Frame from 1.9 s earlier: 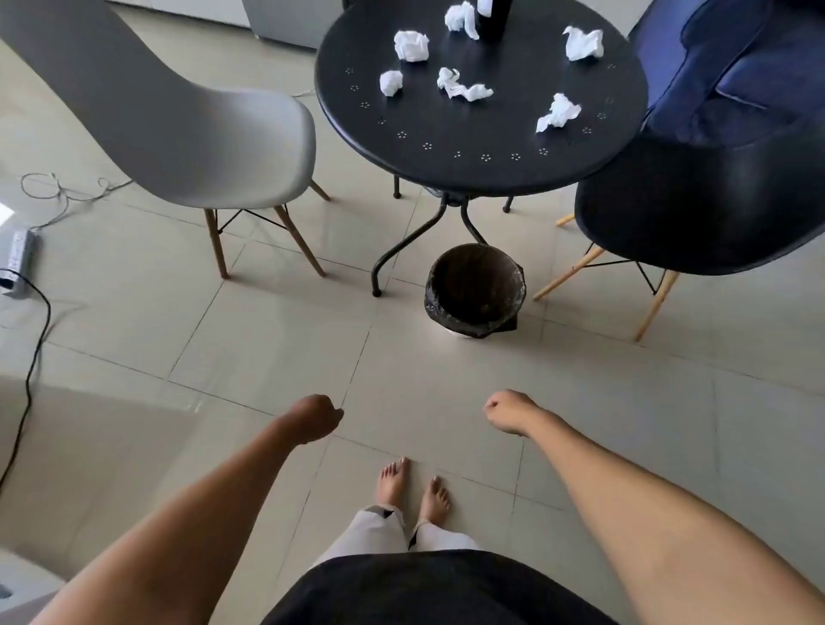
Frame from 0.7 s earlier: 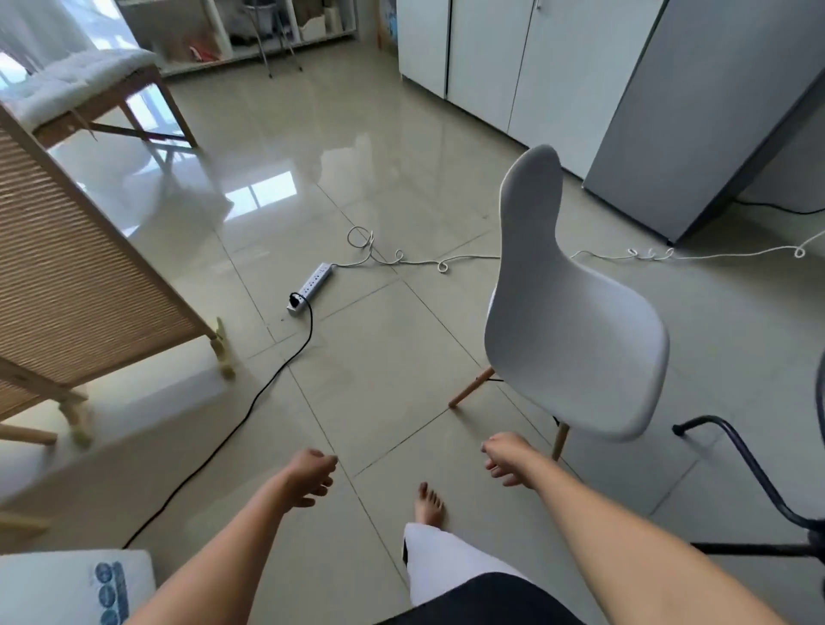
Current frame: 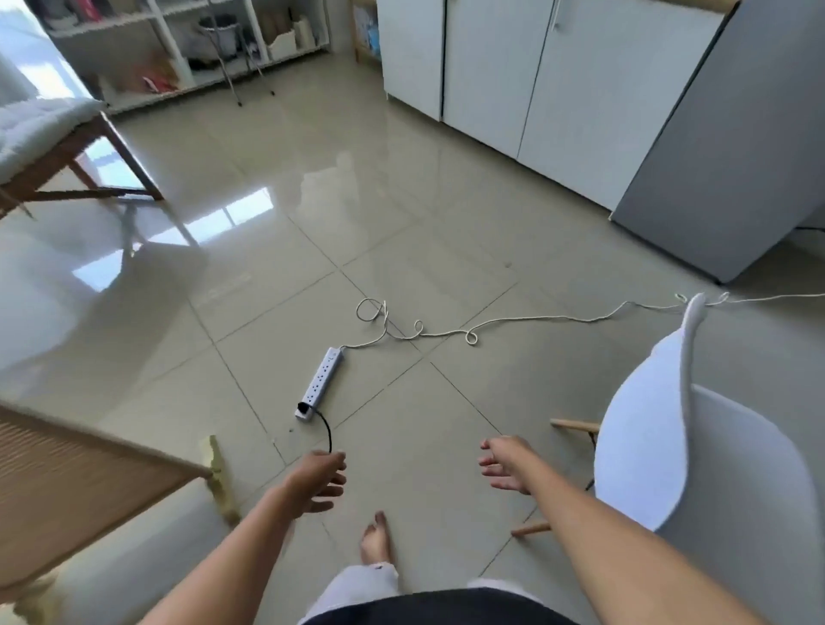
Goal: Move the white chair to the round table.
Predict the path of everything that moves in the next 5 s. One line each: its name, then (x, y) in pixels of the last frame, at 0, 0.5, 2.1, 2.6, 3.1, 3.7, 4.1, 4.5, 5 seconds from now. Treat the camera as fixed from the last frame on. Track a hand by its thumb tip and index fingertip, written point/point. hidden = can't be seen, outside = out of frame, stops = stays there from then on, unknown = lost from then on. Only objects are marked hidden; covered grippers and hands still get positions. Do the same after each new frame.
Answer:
white chair: (696, 457) (696, 457) (696, 457) (684, 477) (701, 488) (815, 573) outside (822, 609) outside
left hand: (343, 454)/(342, 466) (399, 305)/(396, 313) (705, 299)/(663, 316) (703, 346)/(689, 362) (732, 345)/(725, 351) outside outside outside outside
right hand: (486, 446)/(483, 449) (504, 354)/(499, 350) (691, 529)/(660, 544) (714, 480)/(637, 498) (702, 437)/(696, 454) outside outside outside (787, 478)/(774, 479)

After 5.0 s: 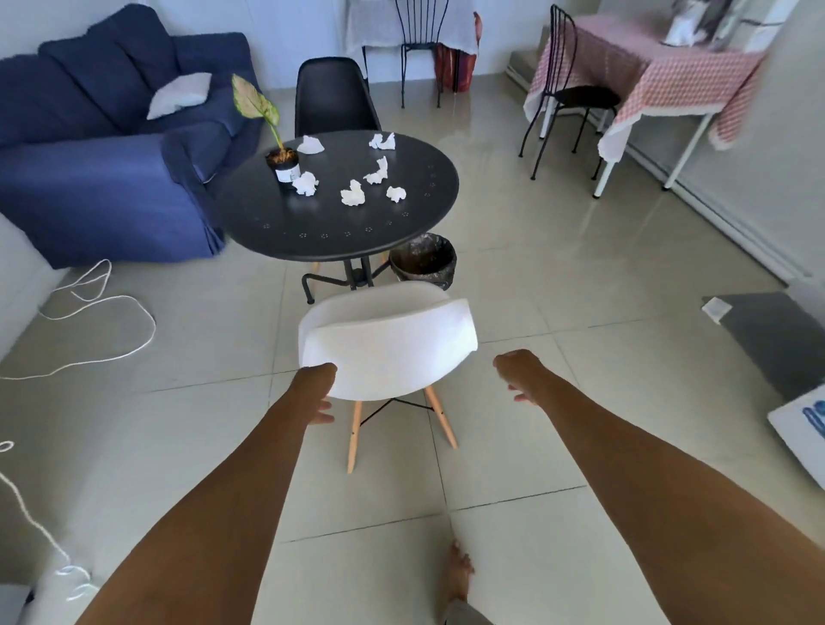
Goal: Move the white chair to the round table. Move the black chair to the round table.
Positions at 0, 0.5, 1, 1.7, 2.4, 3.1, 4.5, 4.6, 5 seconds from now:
left hand: (339, 378)/(339, 386) (498, 416)/(498, 424) (606, 330)/(599, 335) (573, 198)/(573, 202) (515, 132)/(517, 137) (439, 101)/(440, 108) (369, 99)/(368, 102) (369, 100)/(369, 102) (375, 97)/(372, 101)
right hand: (504, 369)/(498, 376) (690, 475)/(675, 482) (765, 365)/(752, 371) (670, 198)/(664, 209) (569, 113)/(570, 111) (470, 80)/(472, 78) (314, 83)/(316, 85) (313, 84)/(314, 87) (303, 93)/(305, 99)

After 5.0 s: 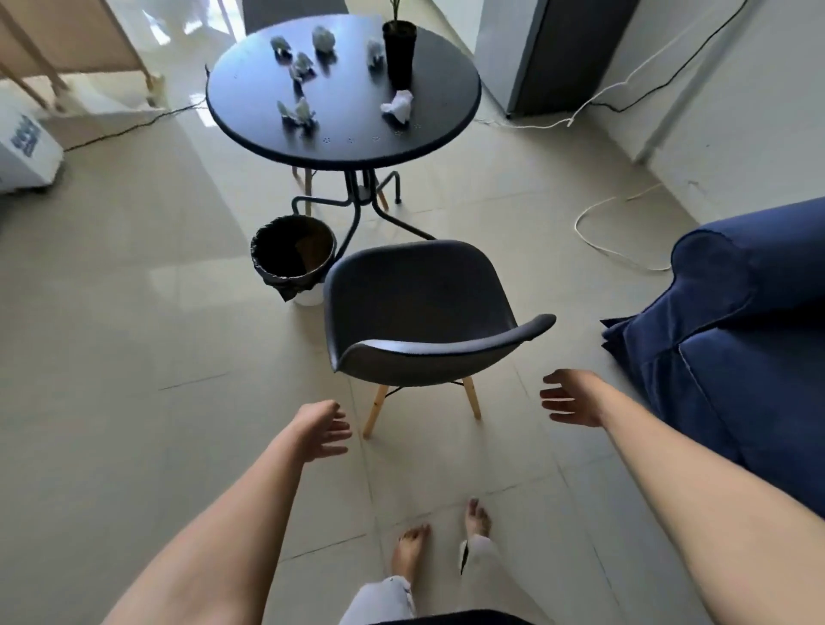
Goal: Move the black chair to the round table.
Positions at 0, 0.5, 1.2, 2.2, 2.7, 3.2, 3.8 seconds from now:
black chair: (423, 316) (423, 316) (426, 311) (411, 279) (405, 266) (405, 273) (421, 265)
left hand: (337, 409)/(348, 415) (345, 312)/(334, 358) (373, 342)/(381, 339) unknown
right hand: (549, 379)/(540, 382) (541, 267)/(537, 326) (522, 323)/(522, 325) unknown

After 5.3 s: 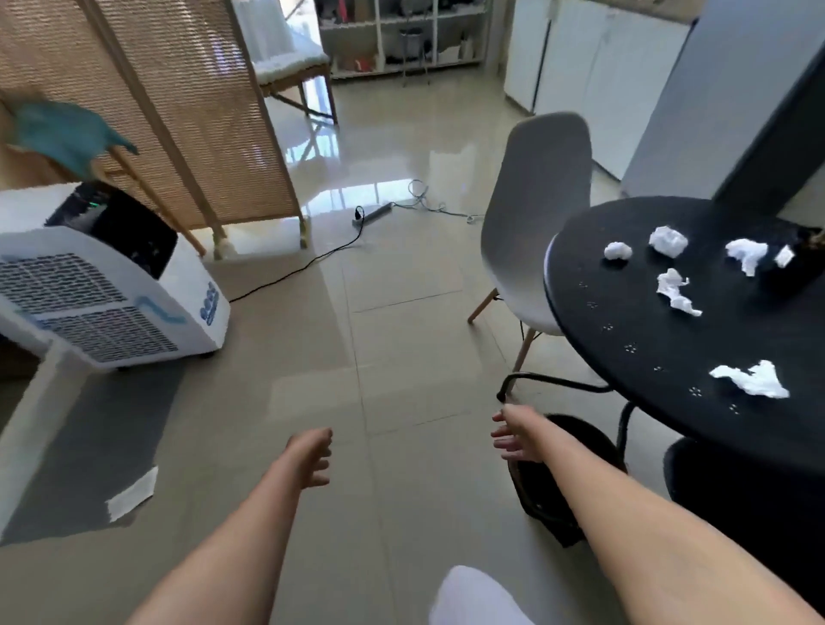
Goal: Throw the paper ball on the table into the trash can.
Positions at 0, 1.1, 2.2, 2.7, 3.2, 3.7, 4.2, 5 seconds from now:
small crumpled paper ball: (617, 251) (617, 251) (625, 252) (579, 294) (523, 344) (551, 380) (568, 382) hidden
long twisted paper wad: (675, 292) (675, 292) (669, 302) (605, 337) (523, 428) (564, 446) stops
left hand: (331, 438)/(332, 442) (525, 245)/(521, 251) (606, 248)/(620, 260) (569, 263)/(578, 280) (523, 340)/(541, 358) (550, 381)/(560, 385) (564, 383)/(580, 381) (545, 362)/(548, 366)
right hand: (501, 417)/(491, 424) (568, 330)/(554, 333) (677, 296)/(661, 292) (594, 322)/(596, 328) (542, 395)/(542, 403) (596, 448)/(610, 457) (638, 390)/(684, 411) (629, 381)/(662, 387)

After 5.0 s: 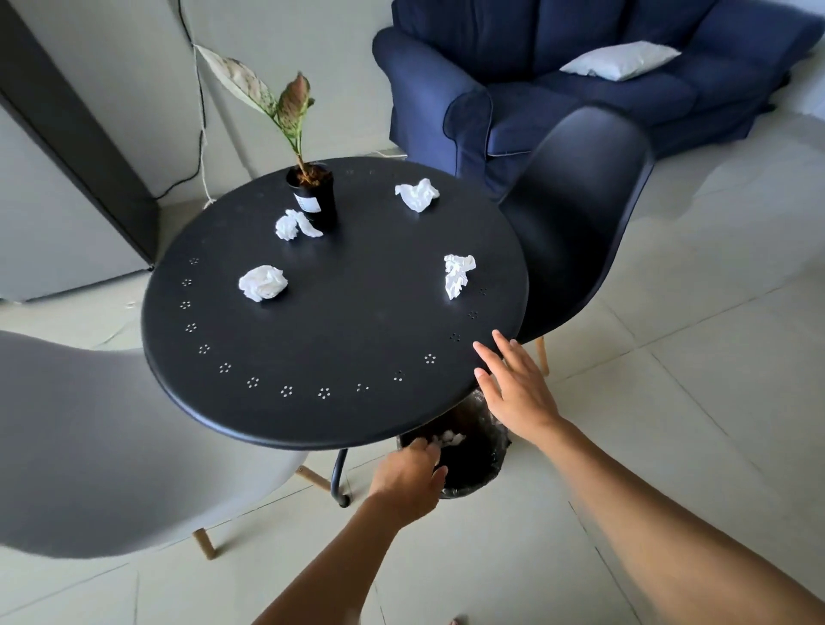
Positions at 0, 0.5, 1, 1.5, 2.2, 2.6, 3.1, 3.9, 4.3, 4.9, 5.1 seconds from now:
large round paper ball: (263, 282) (263, 282) (276, 283) (398, 354) (464, 471) (439, 440) (452, 438) (452, 438) hidden hidden hidden
oblong crumpled paper wad: (458, 273) (458, 273) (449, 276) (516, 339) (531, 460) (469, 438) (471, 438) (471, 438) hidden hidden hidden
crumpled paper ball with a tail: (295, 225) (295, 225) (295, 225) (295, 225) (295, 225) (295, 225) (295, 225) (295, 225) (295, 225) (309, 228) (312, 228)
left hand: (445, 462)/(435, 456) (337, 309)/(319, 304) (274, 287)/(276, 282) (397, 363)/(400, 336) (461, 473)/(455, 463) (441, 438)/(427, 432) (448, 453)/(435, 443) (353, 358)/(344, 361) (289, 242)/(275, 239) (306, 229)/(298, 225) (308, 232)/(307, 232)
right hand: (479, 371)/(477, 342) (456, 300)/(453, 259) (453, 287)/(443, 278) (524, 344)/(512, 343) (532, 467)/(532, 460) (476, 434)/(489, 414) (510, 440)/(506, 430) (513, 293)/(505, 285) (437, 204)/(432, 187) (417, 208)/(402, 197) (418, 209)/(413, 208)

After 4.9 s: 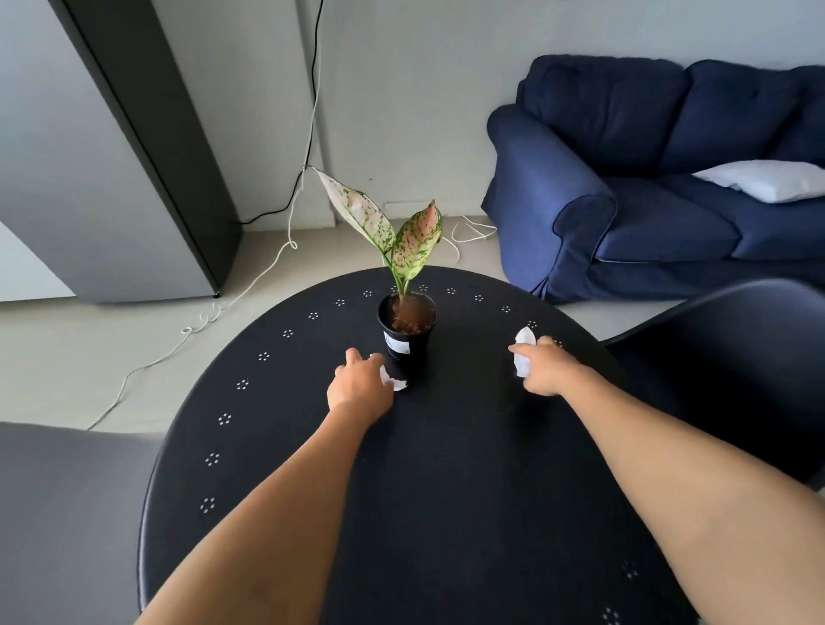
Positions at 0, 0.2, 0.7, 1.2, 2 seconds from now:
crumpled paper ball with a tail: (391, 379) (397, 389) (525, 620) outside outside
wide crumpled paper wad: (523, 352) (525, 370) (665, 553) outside outside
left hand: (387, 380)/(378, 365) (390, 393)/(388, 386) (533, 599)/(518, 572) outside outside
right hand: (535, 379)/(515, 350) (540, 387)/(530, 375) (681, 597)/(652, 569) outside outside

